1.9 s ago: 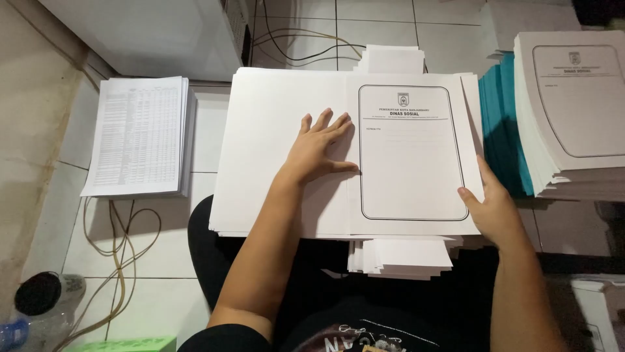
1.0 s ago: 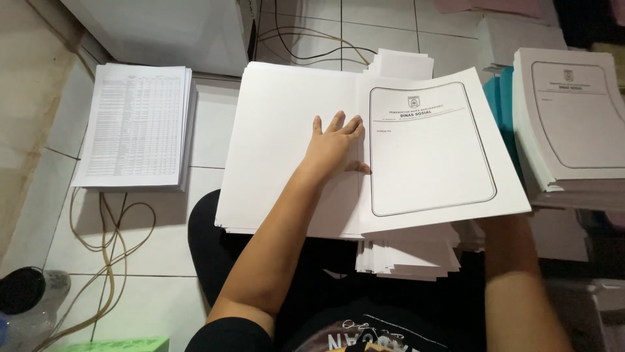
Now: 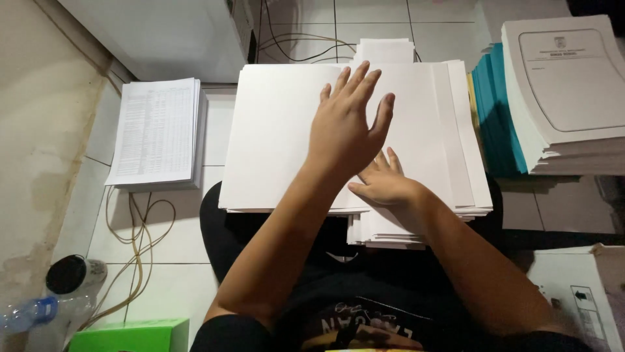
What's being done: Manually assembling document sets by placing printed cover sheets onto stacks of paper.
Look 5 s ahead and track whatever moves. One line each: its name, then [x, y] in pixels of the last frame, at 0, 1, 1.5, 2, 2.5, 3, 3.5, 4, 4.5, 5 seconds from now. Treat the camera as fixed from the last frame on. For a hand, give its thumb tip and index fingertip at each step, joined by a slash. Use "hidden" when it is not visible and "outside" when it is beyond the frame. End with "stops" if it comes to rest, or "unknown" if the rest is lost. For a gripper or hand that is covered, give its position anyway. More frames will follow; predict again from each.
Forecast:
white Dinas Sosial folder cover: [383, 137] [358, 135] [362, 137] [356, 143] [355, 136] [353, 138] [347, 138] [349, 137] [364, 139] [360, 135]
left hand: [390, 101]/[378, 74] [365, 102]/[360, 81] [379, 110]/[369, 83] [375, 104]/[363, 79] [374, 104]/[359, 79] [368, 104]/[362, 81] [365, 100]/[358, 79] [366, 105]/[360, 89] [365, 103]/[356, 82] [366, 94]/[352, 73]
right hand: [349, 185]/[344, 155] [424, 154]/[443, 130] [426, 122]/[434, 95] [422, 83]/[429, 71] [437, 173]/[447, 142] [415, 90]/[429, 65] [416, 111]/[434, 86] [423, 166]/[434, 134] [416, 91]/[429, 65] [411, 136]/[425, 106]

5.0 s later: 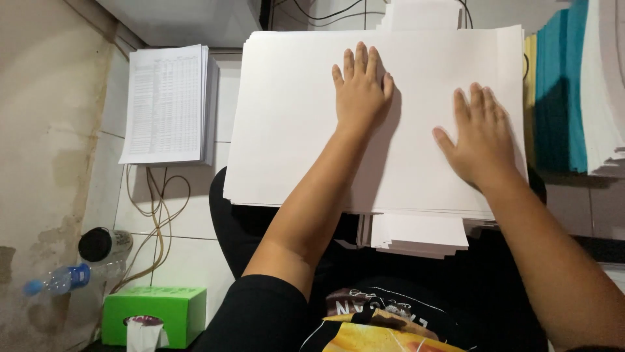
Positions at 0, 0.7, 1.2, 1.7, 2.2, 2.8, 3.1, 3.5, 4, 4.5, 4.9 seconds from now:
white Dinas Sosial folder cover: [376, 121] [382, 122] [380, 125] [372, 132] [384, 126] [372, 125] [371, 127] [321, 115] stops
white Dinas Sosial folder cover: [615, 68] [615, 68] [615, 68] [615, 68] [615, 68] [615, 68] [615, 68] [615, 68] outside outside outside
left hand: [386, 75]/[371, 47] [375, 80]/[370, 52] [382, 82]/[371, 55] [375, 192]/[375, 161] [383, 53]/[374, 29] [382, 142]/[377, 111] [373, 191]/[373, 156] [448, 145]/[442, 134] [464, 129]/[471, 120] stops
right hand: [436, 130]/[457, 91] [396, 58]/[419, 15] [432, 121]/[455, 92] [440, 166]/[465, 135] [441, 163]/[466, 132] [440, 166]/[470, 133] [445, 166]/[474, 135] [475, 187]/[486, 162] outside [615, 125]/outside [615, 124]/outside

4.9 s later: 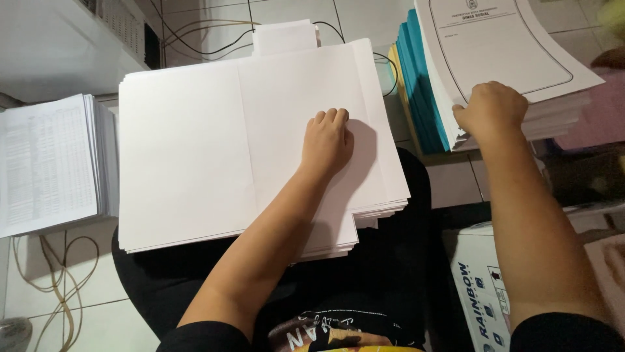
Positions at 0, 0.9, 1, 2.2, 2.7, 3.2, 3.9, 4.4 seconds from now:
white Dinas Sosial folder cover: [503, 47] [347, 125] [337, 130] [315, 139] [308, 137] [303, 137] [247, 146] [267, 141]
left hand: [340, 132]/[344, 125] [316, 135]/[313, 119] [301, 141]/[301, 122] [248, 169]/[237, 130] [250, 169]/[242, 132] [253, 169]/[244, 133] [121, 168]/[107, 149] [256, 125]/[254, 98]
right hand: [455, 106]/[478, 107] [300, 239]/[309, 207] [311, 214]/[311, 185] [366, 142]/[370, 119] [350, 143]/[366, 119] [342, 131]/[351, 113] [238, 198]/[241, 164] [253, 195]/[251, 168]

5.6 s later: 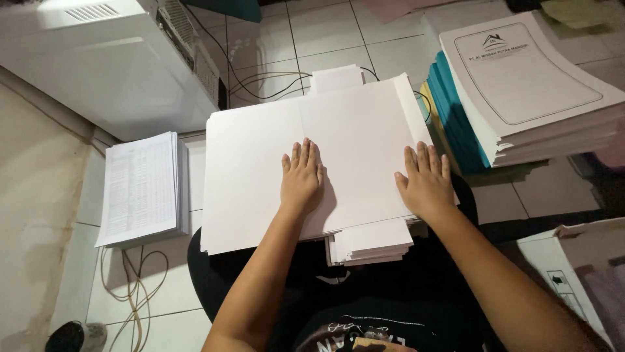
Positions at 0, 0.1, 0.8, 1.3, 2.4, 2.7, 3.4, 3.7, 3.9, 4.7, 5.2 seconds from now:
white Dinas Sosial folder cover: [317, 164] [316, 165] [314, 162] [313, 163] [320, 165] [239, 176] stops
white house-logo folder cover: [522, 73] [522, 73] [522, 73] [522, 73] [522, 73] [522, 73] [528, 81] [530, 79] [534, 81] [358, 150] [369, 154]
left hand: [320, 167]/[313, 147] [322, 167]/[314, 147] [320, 163]/[311, 143] [332, 199]/[323, 176] [342, 152]/[323, 133] [334, 163]/[327, 141] [328, 160]/[327, 140] [327, 160]/[326, 141] [327, 162]/[327, 145] [299, 143]/[301, 134] [304, 163]/[303, 144]
right hand: [397, 176]/[406, 152] [399, 174]/[407, 149] [377, 121]/[387, 98] [389, 171]/[401, 146] [391, 170]/[402, 144] [408, 154]/[410, 136] [466, 98]/[481, 98] [480, 98]/[484, 99] [480, 80]/[486, 81] [406, 175]/[411, 147] [413, 172]/[417, 143]

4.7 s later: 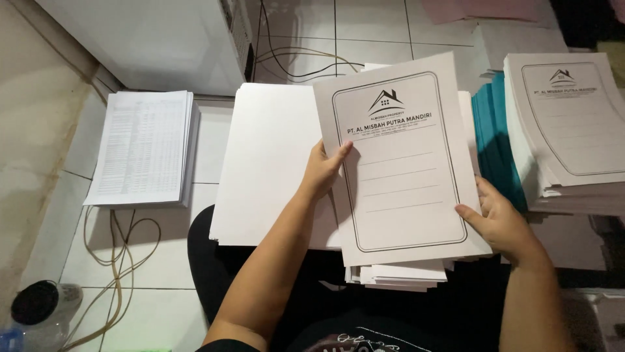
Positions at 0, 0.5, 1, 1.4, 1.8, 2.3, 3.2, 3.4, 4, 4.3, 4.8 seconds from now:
white house-logo folder cover: [402, 161] [412, 168] [407, 170] [406, 168] [406, 168] [389, 140] [349, 166] [349, 168] [349, 170] [350, 173] [349, 168]
left hand: [349, 143]/[348, 131] [344, 164]/[345, 142] [357, 198]/[347, 147] [361, 198]/[348, 148] [361, 197]/[349, 149] [342, 167]/[346, 147] [356, 140]/[351, 119] [351, 144]/[349, 121] [348, 139]/[344, 117] [346, 140]/[340, 118] [351, 145]/[345, 120]
right hand: [459, 203]/[466, 173] [464, 201]/[472, 170] [459, 204]/[469, 174] [462, 204]/[477, 180] [463, 194]/[469, 173] [353, 190]/[361, 171] [344, 218]/[349, 193] [379, 202]/[388, 172] [394, 133]/[410, 109] [345, 126]/[340, 102] [421, 168]/[441, 145]

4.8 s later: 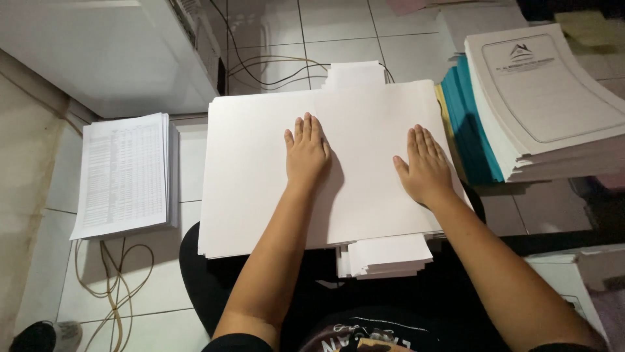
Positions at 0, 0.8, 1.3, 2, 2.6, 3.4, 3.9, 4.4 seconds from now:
white house-logo folder cover: [330, 166] [329, 173] [328, 173] [321, 157] [263, 169] stops
white house-logo folder cover: [542, 88] [542, 88] [542, 88] [542, 88] [549, 101] [383, 150] [392, 140] [386, 157]
left hand: [324, 143]/[316, 120] [335, 112]/[321, 93] [337, 115]/[319, 93] [358, 203]/[342, 175] [397, 162]/[379, 136] [371, 168]/[365, 144] [316, 162]/[305, 135] [329, 194]/[318, 151]
right hand: [394, 157]/[411, 132] [400, 159]/[417, 131] [399, 158]/[416, 128] [399, 187]/[417, 160] [543, 159]/[543, 137] [391, 220]/[385, 202] [431, 179]/[438, 148] [424, 186]/[430, 154]

